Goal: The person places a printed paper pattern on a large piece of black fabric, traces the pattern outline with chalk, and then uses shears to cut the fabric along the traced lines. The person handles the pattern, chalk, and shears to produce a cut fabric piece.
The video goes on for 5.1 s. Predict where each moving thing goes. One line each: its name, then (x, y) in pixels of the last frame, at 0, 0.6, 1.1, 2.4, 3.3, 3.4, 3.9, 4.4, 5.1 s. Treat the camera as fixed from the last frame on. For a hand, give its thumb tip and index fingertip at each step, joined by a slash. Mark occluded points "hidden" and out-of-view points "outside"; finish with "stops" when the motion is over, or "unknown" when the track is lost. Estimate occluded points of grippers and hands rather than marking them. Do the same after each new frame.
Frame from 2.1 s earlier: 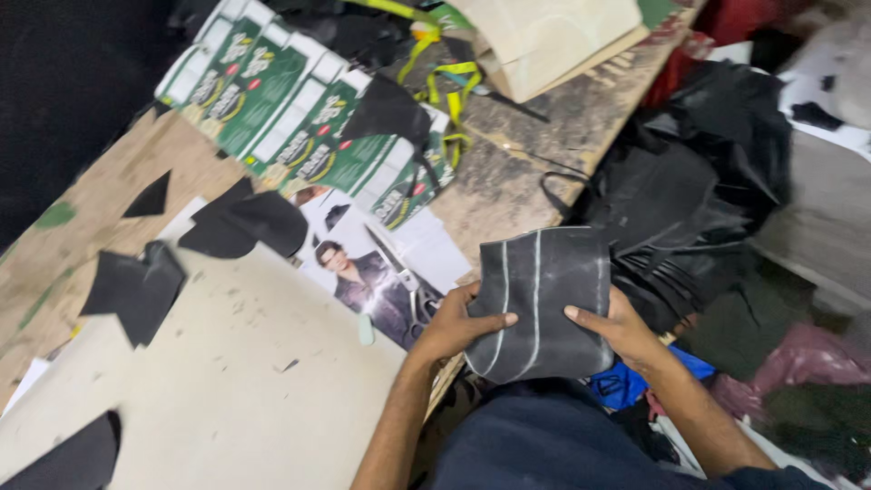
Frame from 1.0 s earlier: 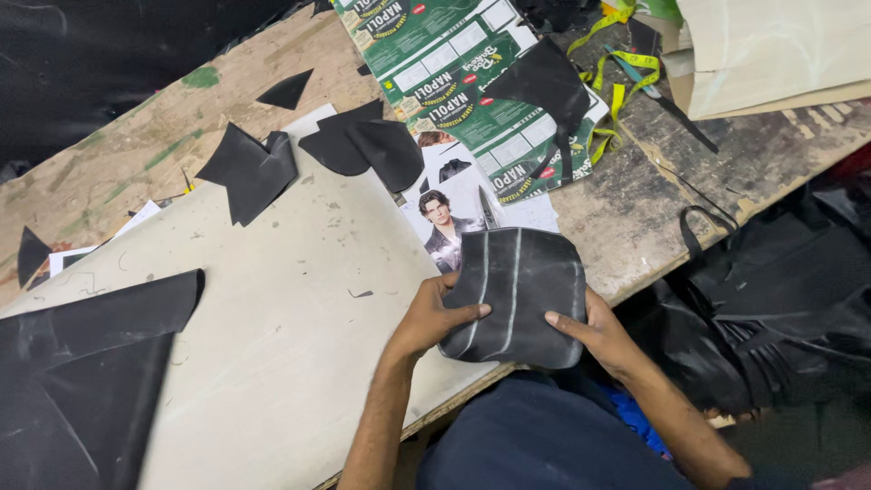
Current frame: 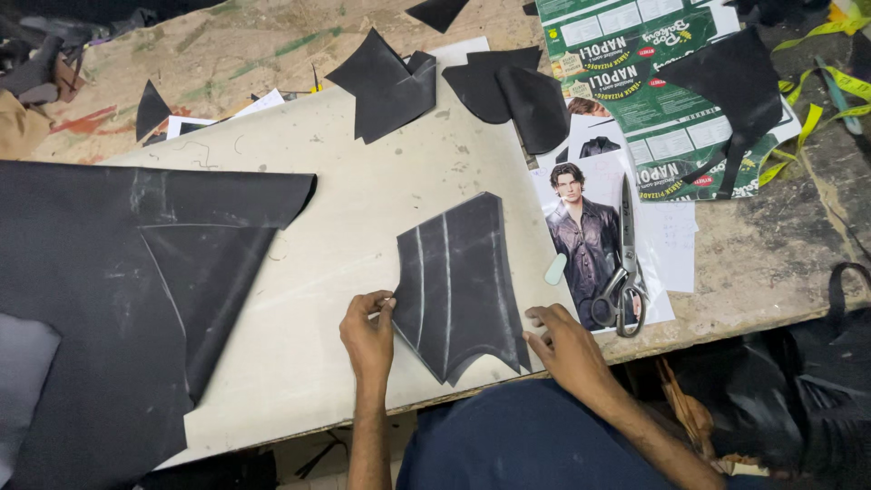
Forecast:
black fabric piece with chalk lines: (459, 287) (381, 286) (388, 291) (392, 224) hidden hidden hidden hidden hidden
plain black cut fabric piece: hidden (472, 276) (477, 278) (406, 297) (400, 280) stops
left hand: (391, 299)/(390, 293) (313, 301)/(317, 287) (331, 306)/(321, 291) (364, 289)/(354, 260) (357, 282)/(346, 263) (358, 283)/(347, 264) (357, 281)/(344, 264) (338, 307)/(326, 293) (333, 307)/(325, 300)
right hand: (526, 335)/(528, 313) (502, 315)/(516, 315) (498, 295)/(519, 287) (448, 282)/(455, 245) (435, 286)/(435, 248) (436, 285)/(435, 247) (435, 286)/(438, 252) (434, 299)/(431, 270) (436, 304)/(433, 276)

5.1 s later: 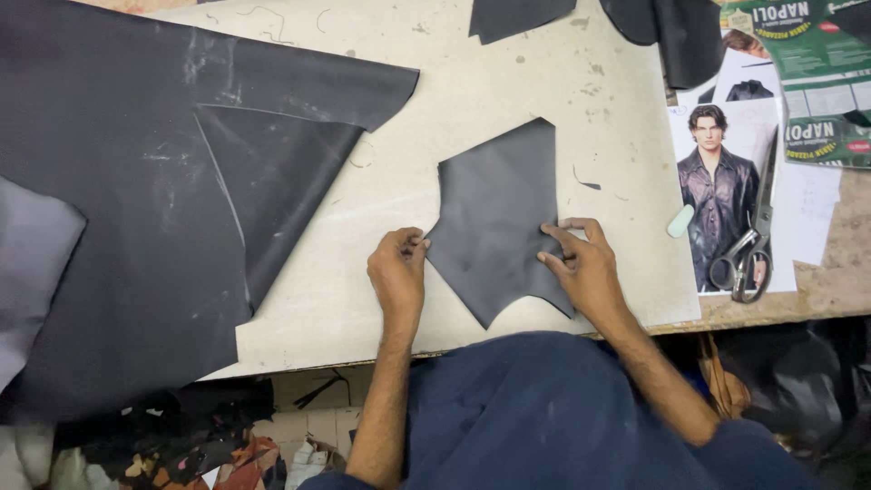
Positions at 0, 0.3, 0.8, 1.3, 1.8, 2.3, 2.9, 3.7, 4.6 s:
left hand: (425, 242)/(417, 233) (421, 245)/(416, 231) (437, 243)/(437, 218) (466, 261)/(453, 223) (442, 258)/(434, 214) (440, 268)/(410, 213) (448, 266)/(437, 221) (455, 259)/(441, 221) (449, 246)/(440, 232)
right hand: (539, 259)/(542, 227) (540, 263)/(543, 233) (541, 263)/(546, 236) (490, 245)/(517, 188) (456, 219)/(472, 164) (454, 220)/(459, 158) (475, 216)/(503, 155) (447, 221)/(452, 165) (569, 288)/(593, 254)

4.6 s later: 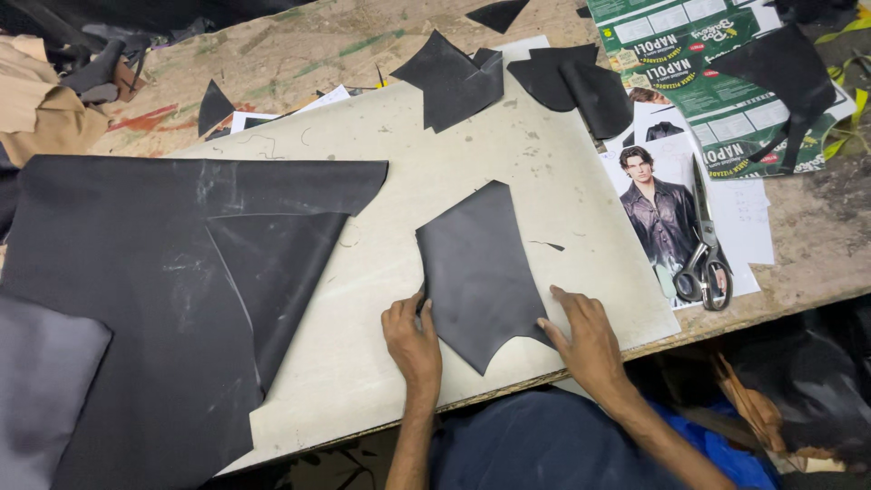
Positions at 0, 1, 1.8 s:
black fabric piece with chalk lines: hidden (480, 297) (465, 277)
plain black cut fabric piece: (479, 275) (553, 225) (553, 219)
left hand: (428, 304)/(418, 293) (470, 217)/(455, 202) (425, 243)/(419, 228)
right hand: (542, 322)/(555, 287) (614, 208)/(636, 171) (591, 244)/(608, 227)

